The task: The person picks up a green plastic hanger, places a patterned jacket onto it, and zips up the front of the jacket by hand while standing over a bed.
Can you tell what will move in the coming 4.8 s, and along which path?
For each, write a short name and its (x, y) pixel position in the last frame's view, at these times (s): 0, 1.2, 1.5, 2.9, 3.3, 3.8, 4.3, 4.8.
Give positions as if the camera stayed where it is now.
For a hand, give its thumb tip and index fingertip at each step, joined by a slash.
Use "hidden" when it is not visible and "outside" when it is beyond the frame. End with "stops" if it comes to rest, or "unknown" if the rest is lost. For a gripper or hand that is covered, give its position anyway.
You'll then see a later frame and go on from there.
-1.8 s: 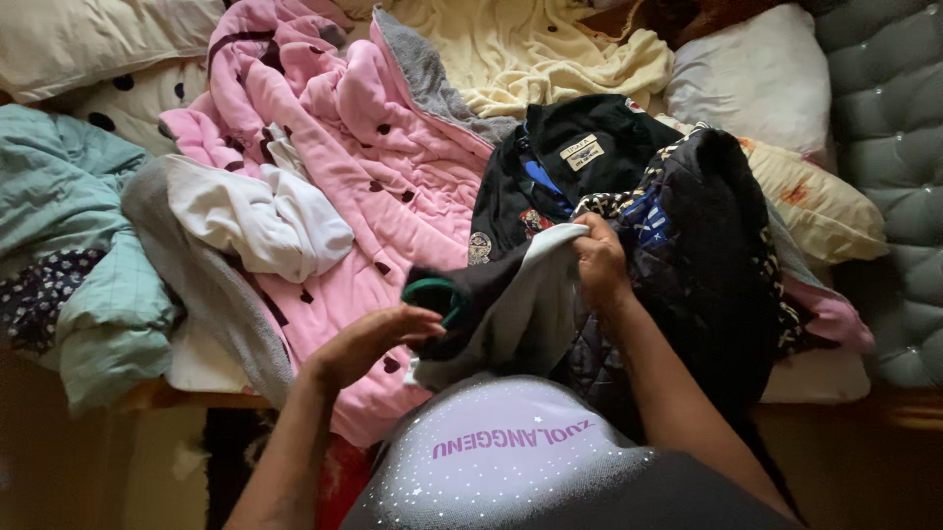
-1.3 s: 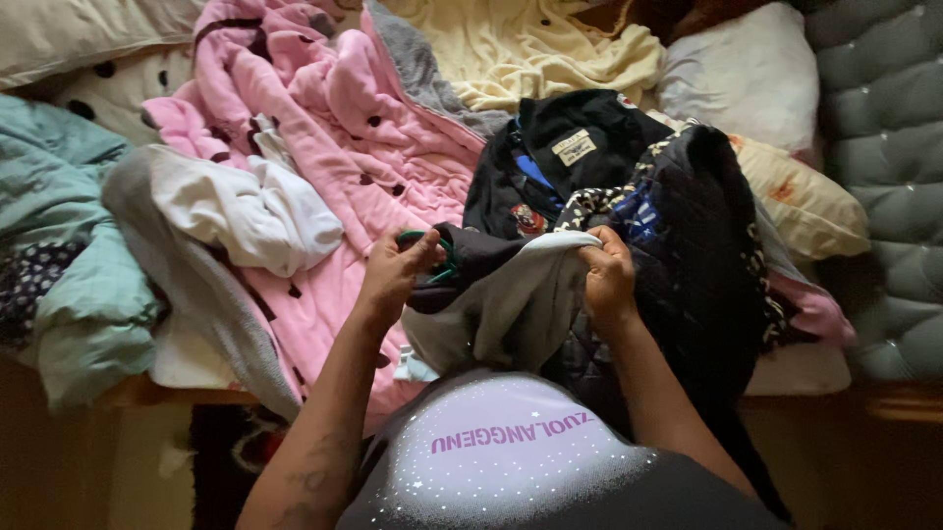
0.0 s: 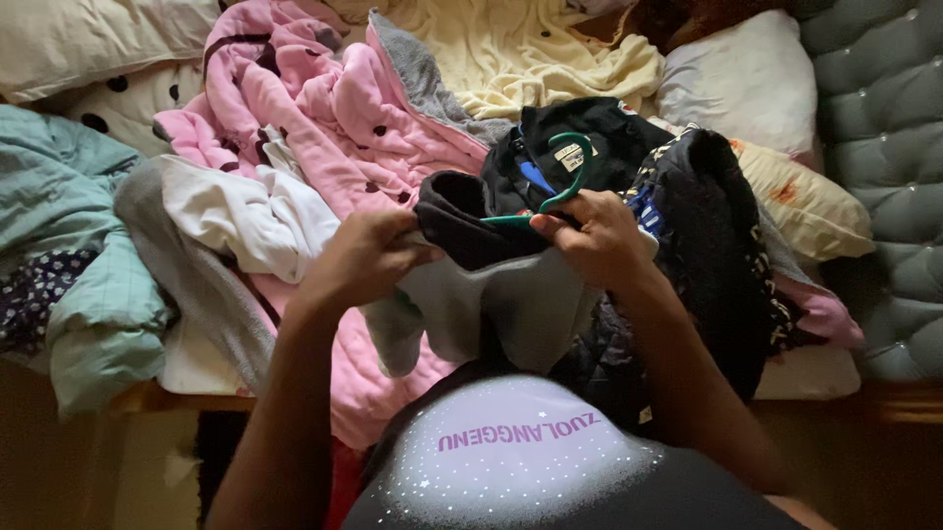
green plastic hanger: (542, 211) (484, 225) (458, 220) (402, 142) (511, 77) (550, 56) (491, 149) (445, 238)
pale blue sweatshirt with black hood: (494, 287) (475, 300) (469, 288) (414, 235) (456, 205) (460, 190) (456, 244) (471, 297)
left hand: (430, 253)/(426, 240) (432, 261)/(414, 249) (404, 259)/(387, 245) (333, 177)/(318, 157) (321, 223)/(232, 181) (296, 231)/(263, 203) (290, 258)/(272, 222) (435, 266)/(402, 250)
right hand: (537, 224)/(539, 215) (514, 238)/(516, 218) (547, 218)/(544, 195) (512, 190)/(538, 136) (578, 110)/(617, 97) (623, 97)/(659, 74) (557, 164)/(579, 149) (516, 245)/(537, 216)

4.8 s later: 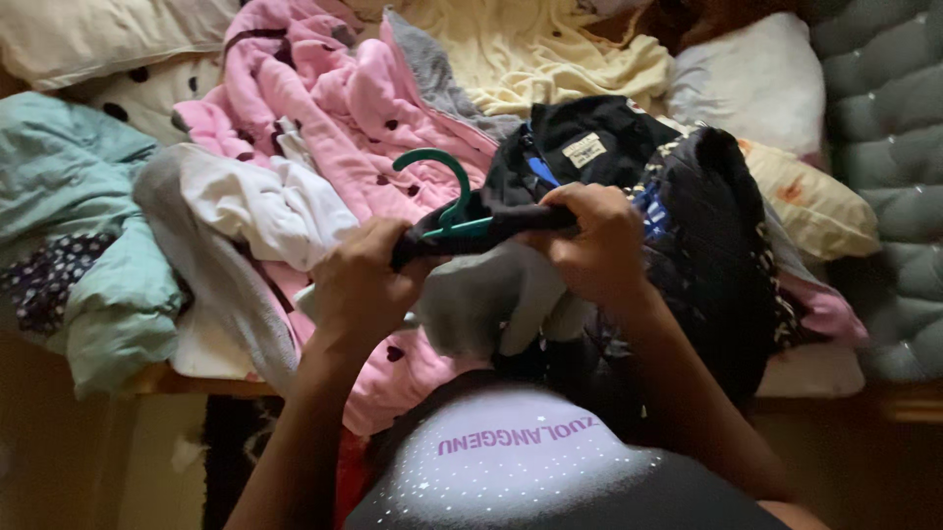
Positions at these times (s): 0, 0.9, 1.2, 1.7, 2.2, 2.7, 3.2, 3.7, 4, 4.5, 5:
green plastic hanger: (454, 227) (414, 257) (417, 260) (568, 340) (707, 409) (703, 396) (839, 370) (867, 329) (780, 297) (657, 252) (598, 234)
pale blue sweatshirt with black hood: (479, 287) (483, 300) (491, 283) (581, 308) (613, 366) (641, 355) (623, 352) (689, 358) (774, 327) (626, 314) (566, 296)
black and white patterned jacket: (693, 280) (693, 280) (693, 280) (693, 280) (693, 280) (679, 241) (636, 163) (577, 231) (514, 242) (533, 207) (554, 193)
left hand: (443, 255)/(411, 238) (391, 296)/(384, 281) (409, 302)/(396, 288) (530, 366)/(531, 340) (552, 273)/(524, 266) (550, 268)/(547, 265) (445, 103)/(445, 98) (428, 218)/(431, 199) (435, 278)/(438, 282) (455, 169)/(458, 180) (488, 191)/(498, 193)
right hand: (525, 235)/(547, 206) (619, 278)/(625, 282) (602, 281)/(614, 276) (645, 342)/(646, 325) (793, 423)/(781, 400) (797, 427)/(790, 409) (846, 402)/(855, 391) (830, 328)/(830, 312) (803, 309)/(805, 291) (702, 296)/(723, 286) (642, 274)/(671, 269)

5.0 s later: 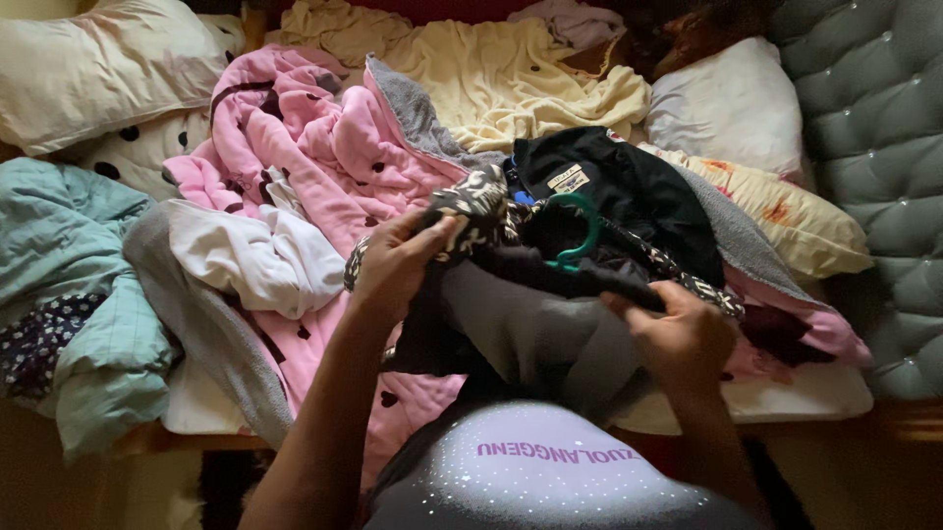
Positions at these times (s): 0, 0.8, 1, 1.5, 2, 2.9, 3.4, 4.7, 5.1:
green plastic hanger: (566, 261) (570, 274) (526, 263) (478, 263) (416, 307) (381, 382) (336, 282) (433, 358) (432, 373)
pale blue sweatshirt with black hood: (538, 324) (517, 324) (521, 340) (519, 338) (495, 355) (519, 369) (485, 326) (519, 363) (518, 363)
black and white patterned jacket: (494, 228) (485, 229) (551, 266) (560, 274) (551, 283) (499, 300) (534, 236) (496, 293) (495, 301)
left hand: (450, 224)/(462, 225) (418, 187)/(433, 188) (494, 220)/(503, 221) (500, 289)/(466, 263) (448, 316)/(421, 331) (422, 376)/(403, 372) (371, 268)/(354, 295) (486, 351)/(437, 339) (482, 371)/(462, 343)
right hand: (610, 299)/(640, 293) (585, 320)/(606, 314) (546, 307)/(575, 305) (517, 308)/(555, 315) (491, 336)/(496, 328) (508, 274)/(501, 268) (614, 215)/(621, 185) (540, 307)/(580, 238) (558, 286)/(565, 249)

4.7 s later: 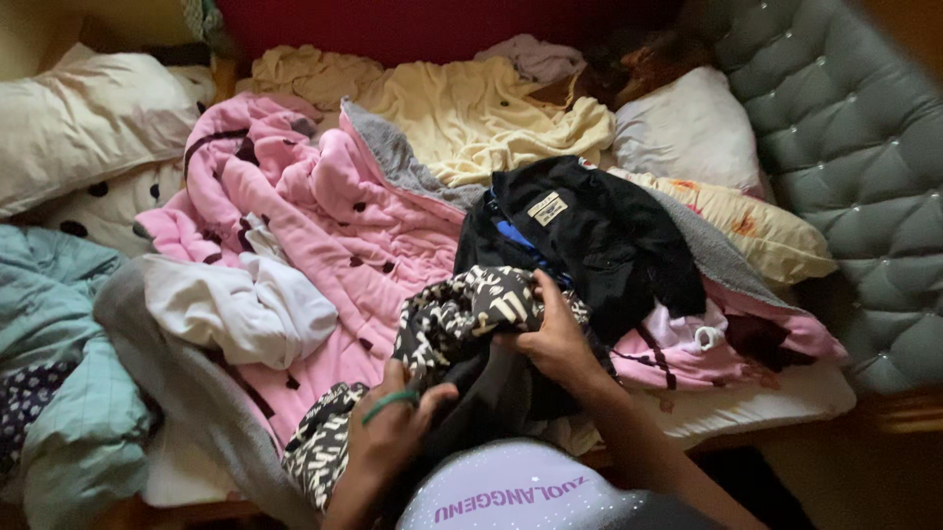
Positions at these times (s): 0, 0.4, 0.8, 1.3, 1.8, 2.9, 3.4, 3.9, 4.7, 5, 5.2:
green plastic hanger: (401, 400) (401, 416) (402, 408) (380, 361) (394, 372) (364, 377) (412, 390) (410, 400) (401, 371) (394, 354) (379, 298)
pale blue sweatshirt with black hood: (486, 397) (485, 398) (483, 408) (441, 394) (468, 393) (400, 430) hidden hidden (455, 422) (461, 391) hidden
black and white patterned jacket: (457, 331) (456, 338) (454, 349) (473, 330) (471, 327) (470, 342) (467, 355) (466, 354) (476, 339) (477, 323) (491, 316)
left hand: (452, 389)/(404, 381) (449, 409)/(430, 382) (450, 402)/(431, 375) (421, 342)/(406, 354) (435, 352)/(411, 371) (404, 365)/(389, 367) (451, 376)/(432, 375) (448, 379)/(448, 351) (441, 360)/(435, 324) (442, 342)/(429, 312) (424, 295)/(411, 266)
right hand: (503, 340)/(535, 270) (517, 319)/(523, 281) (498, 326)/(495, 305) (467, 399)/(467, 378) (483, 335)/(500, 302) (456, 447)/(439, 389) (465, 341)/(504, 348) (421, 318)/(429, 329) (481, 391)/(490, 363) (491, 343)/(483, 336) (463, 308)/(454, 272)

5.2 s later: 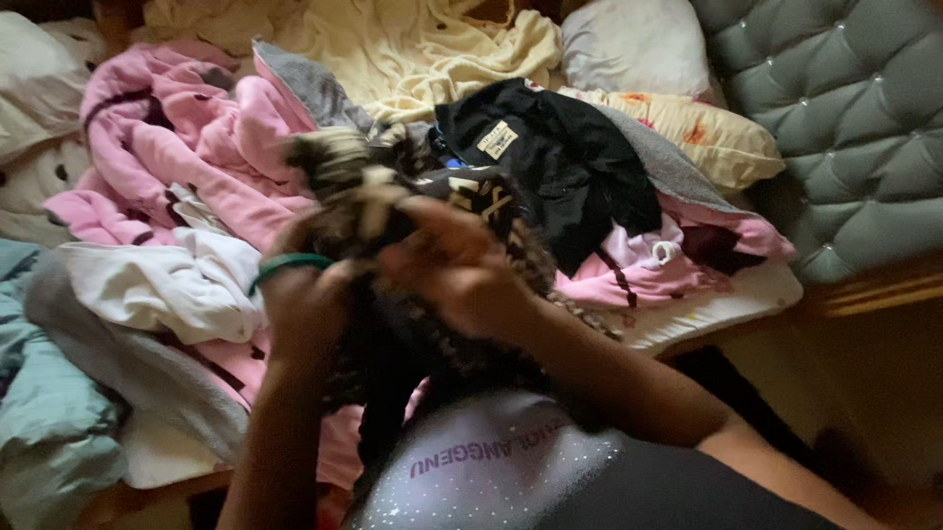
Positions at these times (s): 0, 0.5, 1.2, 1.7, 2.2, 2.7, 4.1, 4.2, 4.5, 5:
green plastic hanger: (306, 264) (274, 286) (363, 249) (399, 207) (392, 239) (396, 242) (424, 238) (427, 238) (426, 232) (429, 227)
pale blue sweatshirt with black hood: hidden hidden hidden (358, 317) (405, 301) (405, 302) (432, 291) (435, 289) hidden hidden
black and white patterned jacket: (435, 265) (449, 272) (424, 274) (442, 266) (417, 289) (419, 289) (425, 302) (423, 301) (426, 298) (428, 291)
left hand: (358, 253)/(338, 222) (335, 265)/(321, 229) (385, 275)/(341, 210) (267, 323)/(241, 313) (367, 314)/(343, 276) (357, 272)/(371, 269) (321, 310)/(325, 286) (311, 311)/(315, 294) (357, 384)/(352, 369) (305, 328)/(319, 299)
right hand: (397, 264)/(379, 224) (384, 415)/(372, 387) (464, 246)/(475, 224) (487, 207)/(498, 193) (476, 236)/(488, 215) (482, 236)/(491, 217) (504, 231)/(511, 214) stops

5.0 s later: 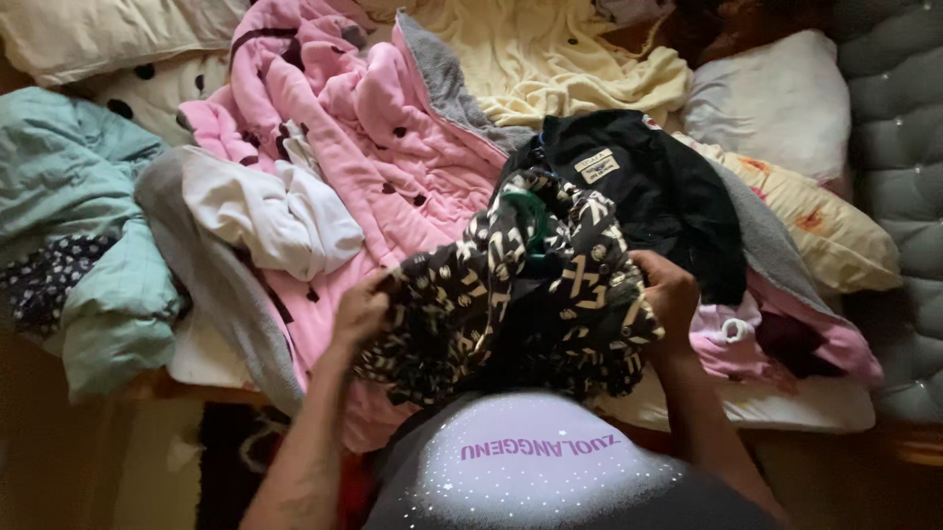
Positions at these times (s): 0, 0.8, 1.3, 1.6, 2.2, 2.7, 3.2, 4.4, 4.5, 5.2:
green plastic hanger: (535, 243) (604, 45) (574, 160) (520, 143) (466, 144) stops
pale blue sweatshirt with black hood: hidden (577, 152) (582, 227) (525, 213) (465, 153) stops
black and white patterned jacket: (508, 302) (581, 172) (561, 238) (516, 252) (481, 267) (481, 281) (500, 286) (477, 273) (484, 271) (481, 265)
left hand: (381, 297)/(400, 275) (397, 101)/(383, 104) (425, 219)/(402, 231) (408, 185)/(399, 201) (415, 225)/(393, 216) (491, 346)/(460, 329) (417, 346)/(407, 354) (457, 360)/(455, 343) (457, 369)/(453, 352) (468, 366)/(469, 352)
right hand: (611, 272)/(624, 257) (706, 104)/(709, 97) (686, 181)/(679, 142) (624, 167)/(623, 163) (515, 275)/(525, 275) (469, 315)/(466, 317) (476, 318)/(482, 329) (551, 366)/(550, 374) (557, 348)/(549, 358) (525, 351)/(519, 347)

